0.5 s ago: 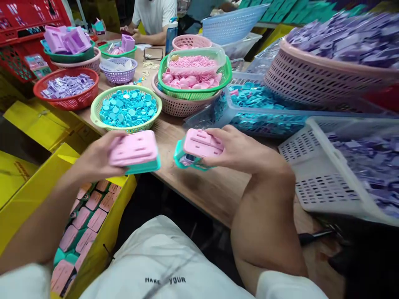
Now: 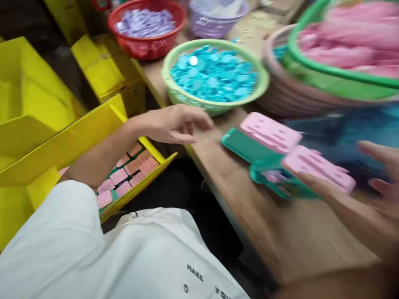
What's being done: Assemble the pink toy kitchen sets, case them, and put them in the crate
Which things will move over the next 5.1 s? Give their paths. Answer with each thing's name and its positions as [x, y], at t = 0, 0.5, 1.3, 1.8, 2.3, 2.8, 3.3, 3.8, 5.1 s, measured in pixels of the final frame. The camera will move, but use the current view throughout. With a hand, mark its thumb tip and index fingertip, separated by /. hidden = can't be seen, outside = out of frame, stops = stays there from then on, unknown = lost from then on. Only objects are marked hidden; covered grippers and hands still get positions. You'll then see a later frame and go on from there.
pink and teal toy kitchen set: [262, 143] [262, 143] [262, 143] [262, 143] [262, 143] [277, 122] [272, 114] [267, 129] [277, 106]
pink and teal toy kitchen set: [305, 174] [305, 174] [305, 174] [305, 174] [305, 174] [305, 174] [318, 160] [333, 165] [327, 141]
pink and teal toy kitchen set: hidden hidden hidden hidden [251, 185] [340, 226] [340, 226] [340, 226] [340, 218]
pink and teal toy kitchen set: hidden hidden hidden [112, 156] outside hidden hidden hidden outside
left hand: [188, 140]/[198, 126] [132, 176]/[131, 166] [131, 171]/[132, 165] unknown

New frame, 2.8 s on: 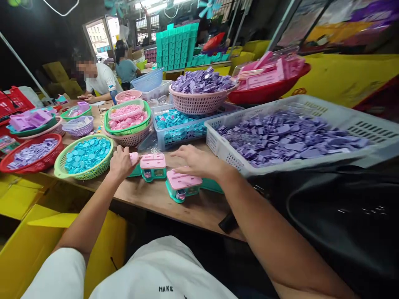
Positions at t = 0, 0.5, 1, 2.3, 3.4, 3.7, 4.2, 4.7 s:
pink and teal toy kitchen set: [132, 164] [132, 160] [135, 167] [125, 160] stops
pink and teal toy kitchen set: [153, 166] [161, 163] [164, 162] [148, 160] stops
pink and teal toy kitchen set: [183, 184] [183, 184] [183, 184] [183, 179] [183, 166] [182, 165] [184, 159] [182, 152]
pink and teal toy kitchen set: [211, 183] [211, 183] [211, 183] [214, 173] [211, 168] [211, 169] [210, 170] [213, 172]
left hand: [141, 158]/[130, 152] [131, 157]/[126, 154] [138, 170]/[145, 154] [171, 182]/[175, 157] [187, 173]/[194, 159] [187, 172]/[193, 158] [189, 161]/[195, 151] [257, 148]/[262, 148]
right hand: [174, 170]/[168, 157] [170, 159]/[155, 149] [169, 166]/[160, 151] [214, 183]/[211, 161] [198, 170]/[221, 158] [203, 174]/[220, 160] [221, 170]/[217, 151] [270, 149]/[266, 147]

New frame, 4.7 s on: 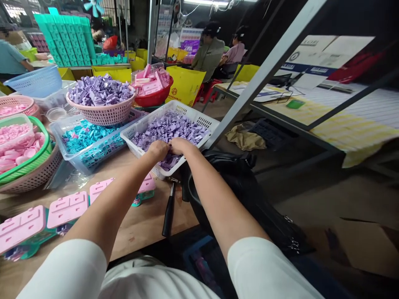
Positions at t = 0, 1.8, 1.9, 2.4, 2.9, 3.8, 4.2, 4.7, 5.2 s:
handful of purple plastic panels: hidden hidden [153, 133] [136, 170] hidden hidden hidden hidden hidden
small purple plastic panel: hidden [171, 132] [166, 131] [147, 171] [150, 168] [141, 171] [143, 173] [147, 176] [150, 178]
right hand: [171, 152]/[169, 150] [164, 137]/[168, 138] [158, 137]/[162, 136] [148, 174]/[147, 176] [148, 170]/[147, 171] [146, 172]/[146, 176] [116, 183]/[115, 175] [116, 180]/[116, 179] [116, 180]/[115, 182]

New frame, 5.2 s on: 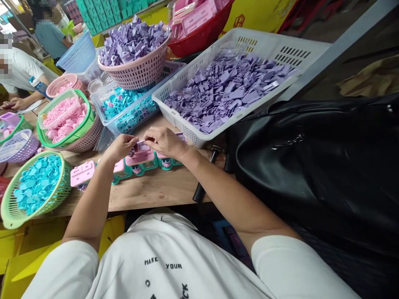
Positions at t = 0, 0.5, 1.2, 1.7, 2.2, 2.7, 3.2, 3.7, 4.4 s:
handful of purple plastic panels: hidden hidden [101, 161] [97, 163] [93, 165] [90, 167] hidden hidden hidden
small purple plastic panel: [141, 144] [141, 142] [151, 149] stops
small purple plastic panel: hidden hidden hidden [112, 160] [116, 157] [119, 159] stops
small purple plastic panel: hidden hidden hidden hidden hidden [101, 168] [76, 177] [79, 173] [78, 173]
left hand: [145, 138]/[140, 149] [147, 147]/[138, 148] [88, 142]/[105, 151] [111, 160]/[109, 165] [116, 161]/[116, 162] [73, 154]/[96, 155] [81, 171]/[79, 173] [81, 173]/[88, 172] [80, 172]/[83, 173]
right hand: [144, 142]/[144, 144] [145, 141]/[145, 144] [102, 161]/[102, 156] [111, 165]/[109, 162] [117, 159]/[118, 159] [96, 170]/[95, 162] [79, 177]/[74, 176] [81, 175]/[82, 173] [81, 173]/[84, 173]

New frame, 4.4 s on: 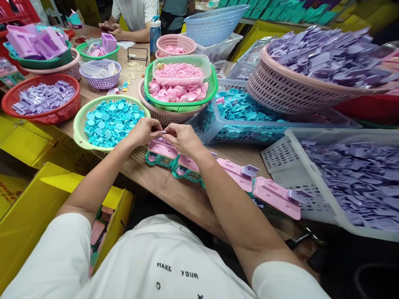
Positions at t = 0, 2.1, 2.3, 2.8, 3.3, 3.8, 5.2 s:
small purple plastic panel: [162, 133] [188, 138] stops
left hand: [162, 134]/[161, 135] [246, 85]/[236, 90] [233, 114]/[233, 109] [244, 98]/[246, 94] [230, 96]/[232, 96] [257, 83]/[250, 91] [260, 68]/[250, 81]
right hand: [162, 135]/[163, 137] [235, 99]/[232, 98] [246, 119]/[239, 111] [247, 113]/[246, 105] [232, 111]/[232, 107] [236, 102]/[238, 100] [243, 104]/[243, 100]

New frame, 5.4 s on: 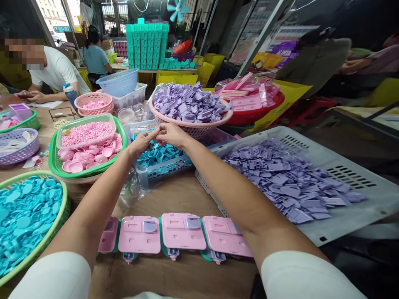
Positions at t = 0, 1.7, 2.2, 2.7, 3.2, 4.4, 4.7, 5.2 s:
handful of blue plastic pieces: hidden hidden [154, 242] [239, 264] [225, 236] [223, 201] [218, 199] hidden
small blue plastic piece: hidden hidden [217, 222] outside [279, 244] [224, 216] [222, 216] [226, 224]
left hand: [163, 129]/[161, 139] [157, 136]/[156, 135] [176, 248]/[167, 233] outside/[253, 265] [268, 228]/[252, 227] [225, 214]/[220, 211] [222, 216]/[217, 211] [224, 218]/[216, 210]
right hand: [154, 139]/[156, 134] [170, 156]/[169, 150] [219, 223]/[212, 201] outside/[256, 260] [303, 261]/[278, 227] [236, 220]/[228, 213] [233, 219]/[227, 213] [237, 224]/[225, 215]

